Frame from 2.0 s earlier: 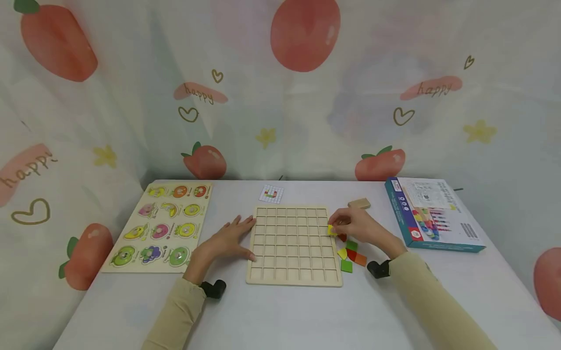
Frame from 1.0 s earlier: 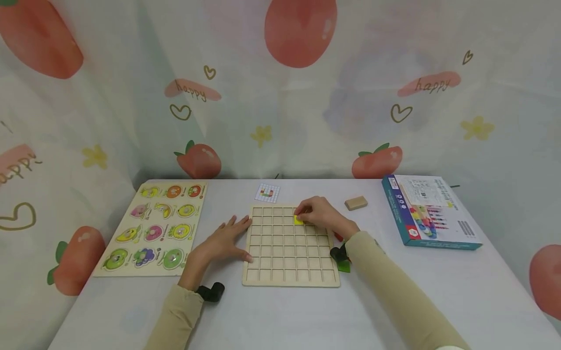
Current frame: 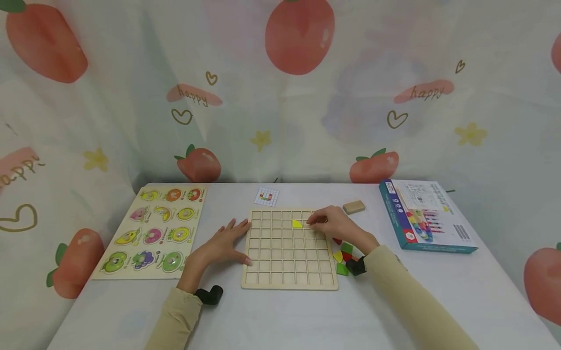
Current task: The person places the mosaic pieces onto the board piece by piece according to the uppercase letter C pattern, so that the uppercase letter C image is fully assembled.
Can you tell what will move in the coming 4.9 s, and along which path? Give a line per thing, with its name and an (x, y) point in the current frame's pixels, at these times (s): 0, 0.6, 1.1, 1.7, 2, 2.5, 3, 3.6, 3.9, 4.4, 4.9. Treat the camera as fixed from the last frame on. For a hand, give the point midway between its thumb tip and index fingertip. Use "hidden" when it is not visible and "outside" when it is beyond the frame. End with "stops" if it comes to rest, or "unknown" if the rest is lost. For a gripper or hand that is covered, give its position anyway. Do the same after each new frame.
red square tile: hidden (332, 230) (333, 229) (333, 230) (333, 230) (332, 231) (329, 224) (309, 222) (299, 221) (288, 222) (286, 223)
right hand: (319, 225) (341, 228) (343, 228) (342, 230) (342, 231) (341, 230) (337, 220) (320, 219) (311, 219) (300, 220) (298, 222)

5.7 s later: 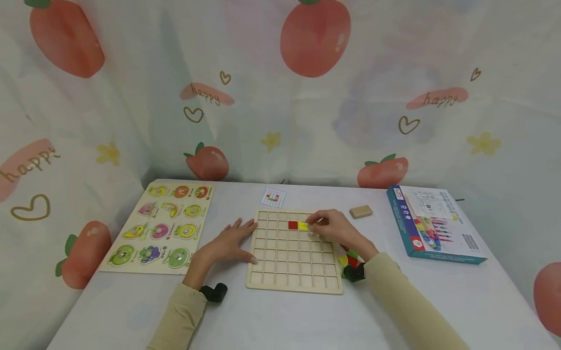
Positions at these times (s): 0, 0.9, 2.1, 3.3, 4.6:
yellow quarter-circle tile: (344, 261) (344, 261) (344, 259) (305, 232) (283, 226)
right hand: (318, 225) (347, 249) (348, 259) (314, 229) (292, 222)

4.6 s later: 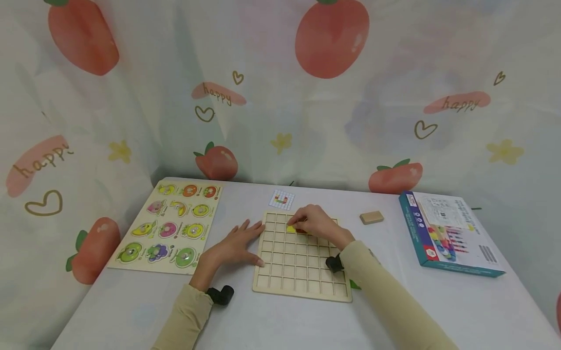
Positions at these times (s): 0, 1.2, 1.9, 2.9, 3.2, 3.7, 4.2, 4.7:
green square tile: (363, 260) (363, 260) (363, 260) (363, 258) (351, 255) (330, 245) (311, 239) (296, 238)
right hand: (301, 225) (332, 231) (363, 250) (368, 256) (359, 251) (340, 244) (323, 240) (309, 238)

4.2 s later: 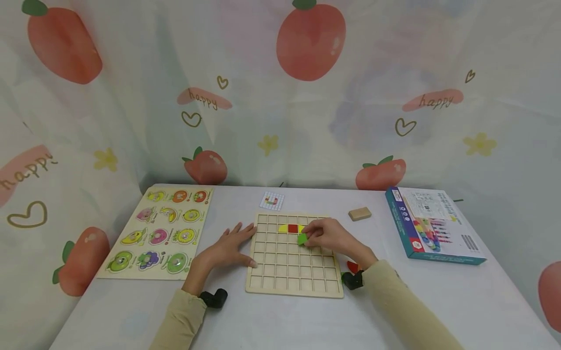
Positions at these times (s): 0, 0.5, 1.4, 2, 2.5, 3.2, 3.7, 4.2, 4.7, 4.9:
green square tile: (302, 238) (288, 237) (283, 237) stops
red quarter-circle tile: (343, 247) (343, 247) (343, 247) (343, 247) (343, 247) (343, 247) (343, 248) (341, 242) (320, 244) (315, 242)
right hand: (313, 238) (300, 237) (298, 237) (320, 241) (343, 243) (353, 245) (353, 248) (345, 244) (328, 244) (322, 243)

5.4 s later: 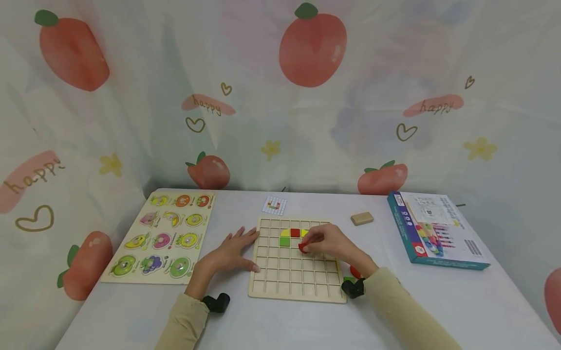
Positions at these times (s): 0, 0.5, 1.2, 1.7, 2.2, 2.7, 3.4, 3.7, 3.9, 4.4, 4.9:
red quarter-circle tile: (303, 247) (290, 248) (303, 250) (329, 250) (346, 254) stops
green square tile: (348, 280) (348, 280) (348, 280) (348, 280) (348, 280) (348, 280) (350, 283) (350, 281) (346, 274) (324, 258) (304, 254)
right hand: (313, 246) (301, 245) (312, 245) (337, 246) (355, 250) (357, 268) (357, 283) (357, 277) (352, 271) (333, 255) (315, 251)

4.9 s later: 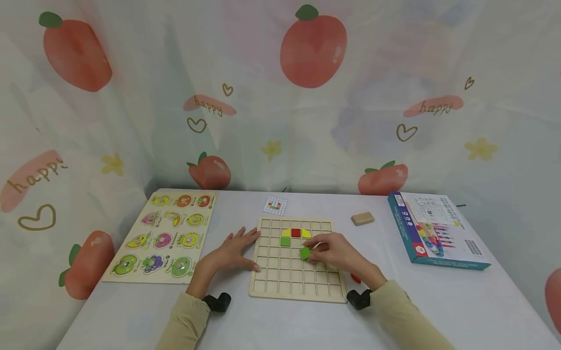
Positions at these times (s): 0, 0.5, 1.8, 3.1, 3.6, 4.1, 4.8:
red quarter-circle tile: (347, 254) (347, 254) (347, 254) (347, 254) (347, 254) (339, 250) (307, 252)
green square tile: (305, 254) (293, 250) (285, 251) stops
right hand: (316, 251) (303, 248) (306, 250) (360, 254) (356, 255) (345, 252) (316, 253)

